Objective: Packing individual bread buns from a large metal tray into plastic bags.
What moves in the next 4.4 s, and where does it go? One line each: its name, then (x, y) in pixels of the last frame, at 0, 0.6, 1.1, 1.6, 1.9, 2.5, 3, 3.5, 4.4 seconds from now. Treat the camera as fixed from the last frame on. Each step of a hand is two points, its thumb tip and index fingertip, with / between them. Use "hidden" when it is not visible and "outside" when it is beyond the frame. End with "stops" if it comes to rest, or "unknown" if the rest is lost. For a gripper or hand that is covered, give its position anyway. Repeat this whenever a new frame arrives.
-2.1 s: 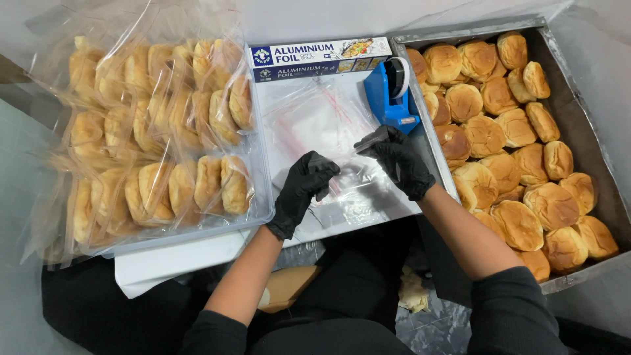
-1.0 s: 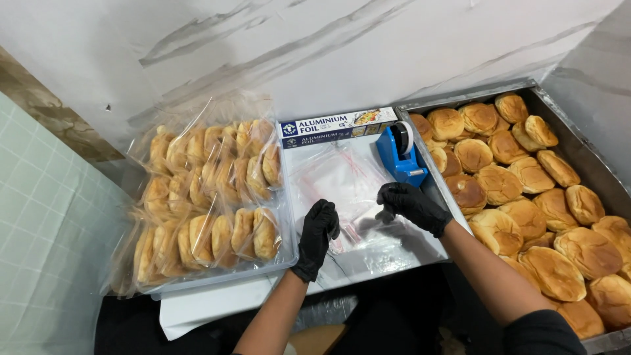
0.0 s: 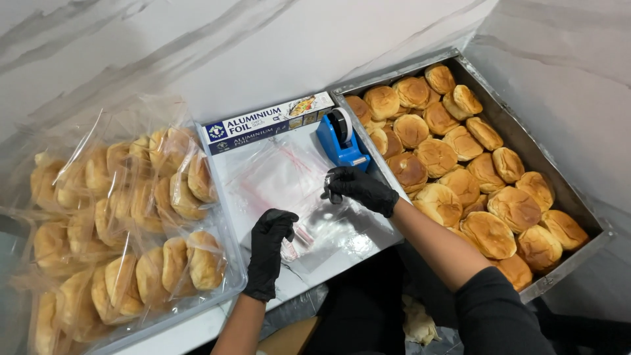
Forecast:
clear plastic bag: (323, 229) (321, 228) (314, 229) (316, 234) (310, 234) (321, 247) stops
left hand: (291, 214)/(294, 215) (278, 209)/(288, 209) (271, 209)/(282, 207) (272, 211)/(276, 208) (273, 212)/(277, 210) (280, 220)/(285, 218) (284, 223)/(289, 222) (282, 221)/(287, 218) (287, 219)/(287, 216)
right hand: (323, 184)/(322, 186) (323, 183)/(322, 187) (321, 183)/(321, 192) (322, 184)/(317, 191) (316, 193)/(314, 197) (446, 111)/(442, 108) (383, 130)/(385, 123) (380, 99)/(398, 96) (375, 97)/(398, 86)

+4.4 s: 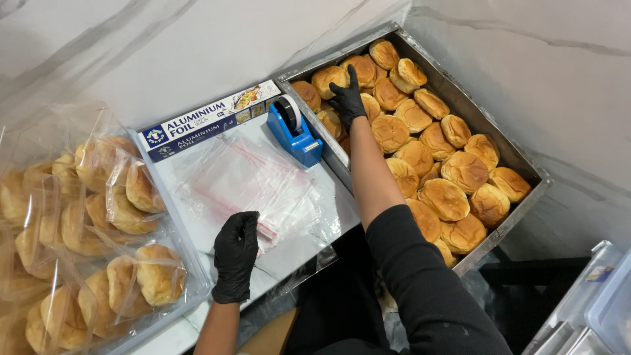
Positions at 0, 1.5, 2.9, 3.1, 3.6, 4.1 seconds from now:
golden bread bun: (330, 81) (392, 79) (265, 156) (275, 147) (279, 172) (275, 188)
right hand: (328, 80)/(349, 67) (393, 66)/(373, 66) (286, 146)/(273, 136) (284, 146)/(284, 129) (288, 184)/(295, 182) (290, 199)/(288, 198)

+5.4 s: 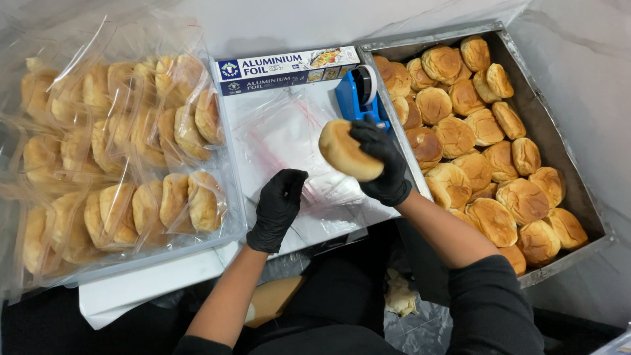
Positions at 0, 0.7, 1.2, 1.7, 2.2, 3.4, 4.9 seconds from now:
clear plastic bag: (335, 202) (337, 198) (336, 206) (335, 207) (333, 201) (327, 198) (352, 111)
golden bread bun: (349, 150) (352, 114) (328, 145) (329, 157) (329, 172) (322, 177) (356, 110)
left hand: (301, 177)/(305, 171) (301, 174)/(305, 173) (312, 181)/(314, 179) (309, 185)/(313, 183) (308, 182)/(307, 181) (299, 173)/(296, 181) (284, 163)/(282, 147)
right hand: (345, 154)/(353, 134) (351, 127)/(370, 88) (336, 149)/(337, 114) (338, 146)/(332, 120) (328, 162)/(314, 143) (331, 193)/(320, 159) (376, 109)/(385, 101)

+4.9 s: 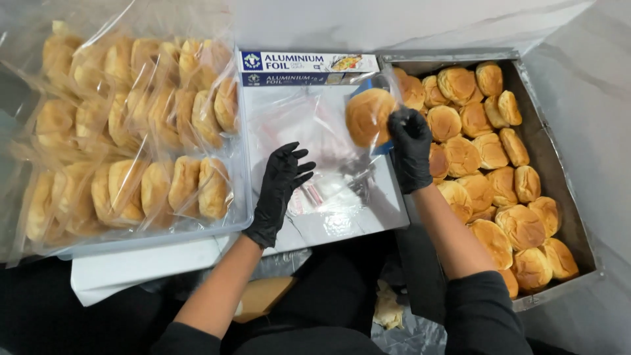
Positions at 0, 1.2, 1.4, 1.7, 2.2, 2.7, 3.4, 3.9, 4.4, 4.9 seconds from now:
clear plastic bag: (367, 118) (318, 142) (317, 141) (322, 141) (322, 140) (313, 140) (322, 151) (324, 135) (322, 137) (353, 146)
golden bread bun: (371, 117) (323, 147) (324, 147) (327, 147) (327, 146) (316, 145) (323, 157) (327, 141) (324, 142) (355, 147)
left hand: (296, 160)/(295, 145) (303, 159)/(297, 142) (306, 163)/(298, 142) (301, 161)/(296, 142) (294, 156)/(300, 133) (303, 152)/(291, 131) (313, 160)/(301, 131) (315, 173)/(310, 170) (320, 180)/(315, 174) (287, 159)/(277, 147)
right hand: (391, 119)/(400, 113) (337, 161)/(340, 159) (338, 159)/(339, 154) (348, 149)/(349, 141) (345, 150)/(348, 146) (343, 162)/(343, 144) (336, 163)/(331, 147) (336, 156)/(335, 140) (338, 155)/(335, 144) (359, 135)/(355, 124)

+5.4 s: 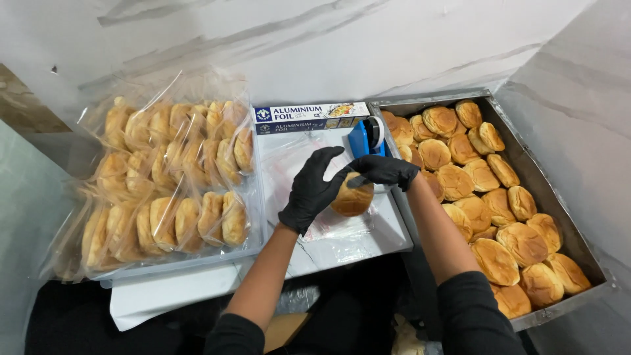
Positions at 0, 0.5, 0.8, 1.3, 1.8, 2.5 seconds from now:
clear plastic bag: (352, 195) (351, 190) (350, 193) (352, 182) (346, 165) (344, 168)
golden bread bun: (352, 194) (351, 190) (350, 193) (350, 181) (342, 162) (342, 166)
left hand: (347, 170)/(342, 149) (340, 170)/(337, 166) (341, 166)/(334, 166) (350, 175)/(341, 158) (340, 159)/(326, 142) (339, 153)/(335, 145)
right hand: (349, 185)/(339, 176) (345, 181)/(342, 179) (351, 176)/(340, 175) (354, 162)/(343, 162) (360, 146)/(357, 137) (363, 142)/(362, 138)

